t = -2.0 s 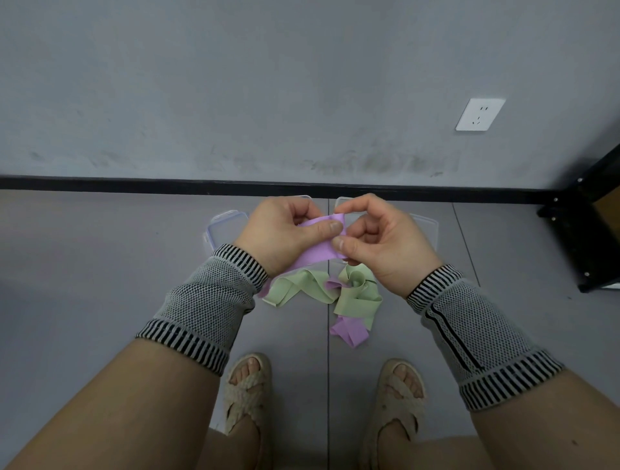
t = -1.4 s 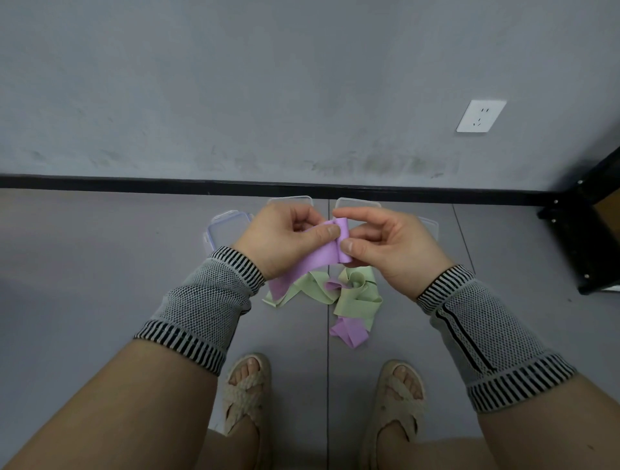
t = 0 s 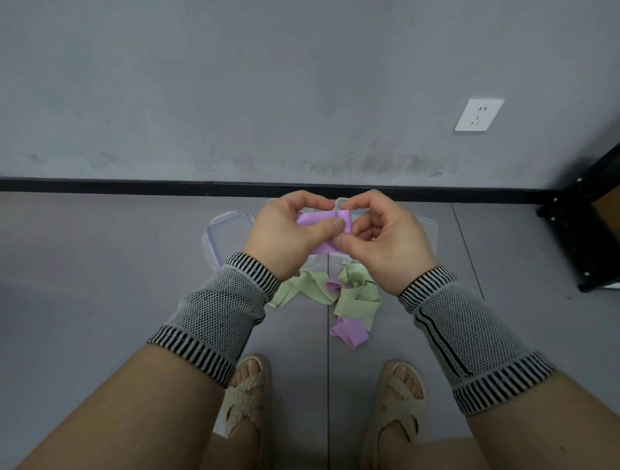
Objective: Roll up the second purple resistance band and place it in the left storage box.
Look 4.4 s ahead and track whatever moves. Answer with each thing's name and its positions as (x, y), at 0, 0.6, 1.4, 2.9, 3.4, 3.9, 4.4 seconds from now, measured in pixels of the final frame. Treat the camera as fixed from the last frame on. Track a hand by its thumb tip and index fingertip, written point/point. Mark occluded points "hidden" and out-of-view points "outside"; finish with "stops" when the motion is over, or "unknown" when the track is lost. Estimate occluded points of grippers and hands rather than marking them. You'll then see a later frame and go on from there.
left hand: (341, 219)/(335, 210) (333, 218)/(329, 205) (326, 210)/(327, 202) (325, 213)/(324, 208) (326, 219)/(323, 202) (325, 221)/(327, 208) (334, 222)/(335, 211)
right hand: (328, 236)/(339, 213) (335, 237)/(332, 205) (338, 228)/(335, 207) (335, 232)/(345, 221) (341, 231)/(343, 212) (336, 235)/(334, 223) (327, 244)/(341, 227)

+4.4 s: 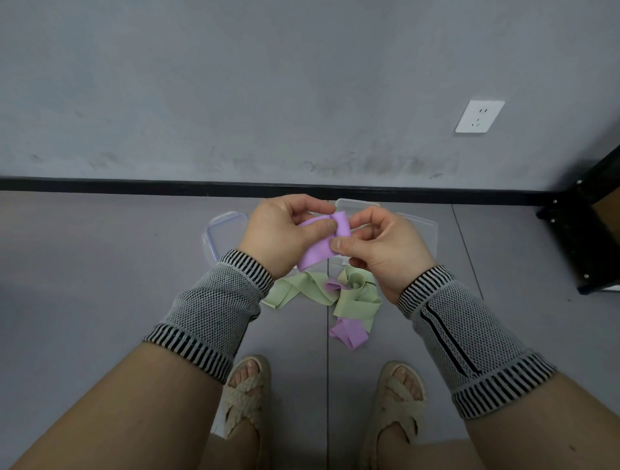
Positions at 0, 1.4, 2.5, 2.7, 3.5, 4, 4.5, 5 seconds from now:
purple resistance band: (325, 239) (338, 219) (334, 229) (336, 230) (319, 234) (328, 228) (330, 229) (336, 223)
left hand: (335, 224)/(336, 212) (312, 211)/(307, 203) (322, 213)/(331, 199) (339, 213)/(336, 202) (329, 218)/(324, 202) (315, 221)/(325, 214) (343, 236)/(332, 219) (319, 221)/(326, 213)
right hand: (327, 246)/(342, 228) (362, 222)/(354, 207) (343, 229)/(348, 219) (338, 231)/(348, 217) (321, 264)/(334, 192) (327, 251)/(342, 211) (324, 259)/(337, 224) (337, 250)/(348, 205)

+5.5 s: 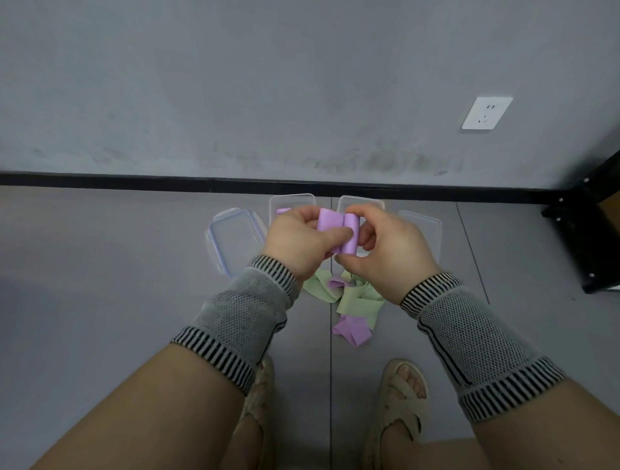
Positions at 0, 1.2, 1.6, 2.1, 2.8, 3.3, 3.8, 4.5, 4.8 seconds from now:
purple resistance band: (340, 229) (344, 228) (345, 236) (344, 223) (347, 217) (344, 224) (348, 227) (335, 237) (325, 238)
left hand: (349, 233)/(332, 216) (346, 226)/(340, 218) (350, 226)/(341, 219) (338, 220)/(335, 209) (333, 215)/(327, 211) (333, 222)/(324, 216) (340, 239)/(345, 216) (323, 239)/(329, 222) (316, 242)/(322, 227)
right hand: (333, 250)/(338, 211) (333, 254)/(341, 200) (338, 257)/(338, 210) (357, 224)/(352, 222) (344, 243)/(355, 201) (353, 234)/(351, 215) (356, 234)/(355, 222) (348, 247)/(344, 234) (340, 245)/(338, 229)

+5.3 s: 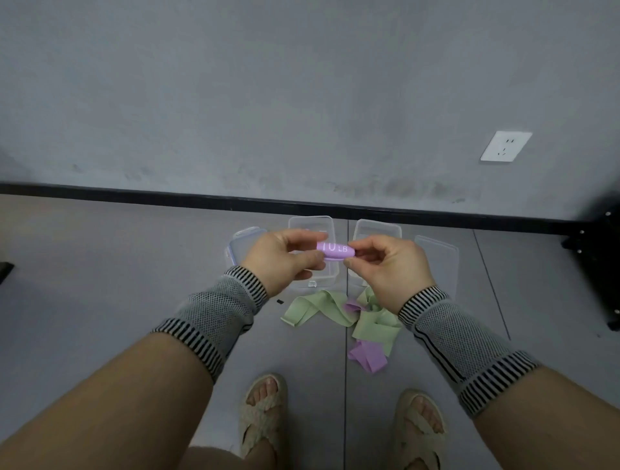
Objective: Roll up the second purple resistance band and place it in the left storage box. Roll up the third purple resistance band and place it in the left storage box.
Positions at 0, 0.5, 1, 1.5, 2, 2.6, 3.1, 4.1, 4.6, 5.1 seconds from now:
purple resistance band: (335, 251) (315, 247) (303, 235) stops
left hand: (323, 252)/(328, 235) (284, 250)/(284, 243) (291, 243)/(287, 227) (293, 243)/(288, 230) (293, 243)/(289, 231) (293, 243)/(289, 230) (293, 243)/(289, 231) (297, 240)/(291, 227) (326, 286)/(321, 265) (340, 320)/(343, 299)
right hand: (346, 260)/(344, 248) (321, 249)/(320, 245) (307, 235)/(307, 232) (307, 238)/(307, 235) (306, 238)/(307, 234) (303, 238)/(304, 236) (305, 239)/(312, 231) (304, 239)/(310, 223) (345, 271)/(341, 255) (367, 304)/(371, 303)

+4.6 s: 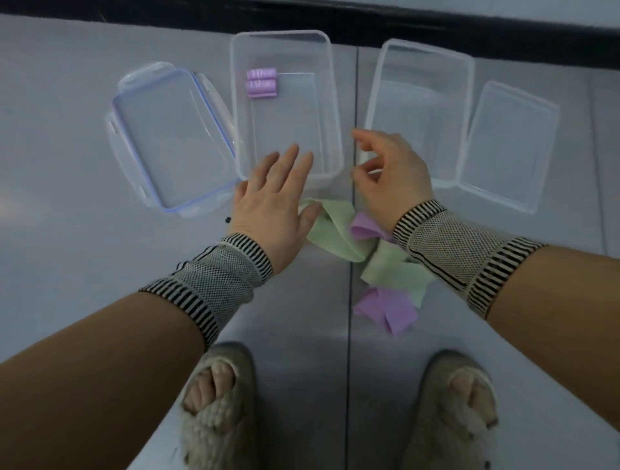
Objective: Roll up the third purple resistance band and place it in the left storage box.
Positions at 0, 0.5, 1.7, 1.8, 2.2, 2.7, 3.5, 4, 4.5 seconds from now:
purple resistance band: (386, 305) (386, 305) (297, 244) (298, 238) (330, 188) (312, 245) (372, 192) (334, 250) (321, 260)
tangled green resistance bands: (397, 268) (395, 241) (370, 231) (376, 231) (393, 229) (384, 241) (410, 247) (428, 241) (422, 237)
left hand: (318, 203)/(305, 153) (345, 264)/(350, 223) (259, 226)/(262, 230) (265, 224)/(268, 229) (254, 172)/(262, 175) (263, 256)/(254, 230) (305, 184)/(305, 186) (297, 260)/(293, 247) (264, 258)/(261, 242)
right hand: (358, 168)/(351, 129) (398, 232)/(401, 227) (336, 267)/(337, 231) (323, 267)/(329, 218) (459, 218)/(459, 213) (378, 249)/(371, 225) (457, 248)/(453, 236) (389, 248)/(381, 233) (352, 254)/(348, 245)

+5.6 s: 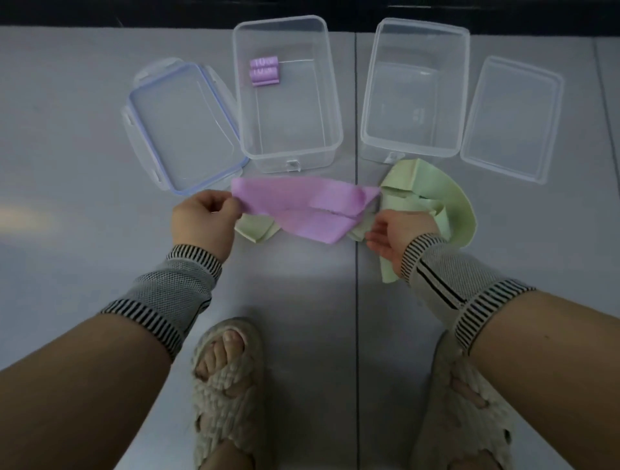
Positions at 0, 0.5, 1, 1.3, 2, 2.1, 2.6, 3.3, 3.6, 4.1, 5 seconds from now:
purple resistance band: (305, 205) (268, 209) (272, 212) (270, 216) (274, 216) (275, 216) (277, 214) (276, 217) (275, 216) (298, 160) hidden
left hand: (237, 202)/(244, 203) (182, 225)/(190, 219) (288, 248)/(287, 204) (287, 251)/(284, 206) (287, 252)/(288, 205) (286, 253)/(288, 205) (287, 254)/(289, 206) (190, 225)/(174, 227) (199, 243)/(200, 245) (294, 130)/(296, 136) unknown
right hand: (373, 217)/(370, 217) (342, 208)/(337, 198) (337, 194)/(339, 163) (332, 199)/(338, 200) (334, 220)/(330, 200) (338, 223)/(336, 212) (340, 212)/(351, 204) (285, 246)/(278, 210) (279, 242)/(273, 215) (289, 145)/(281, 144) unknown

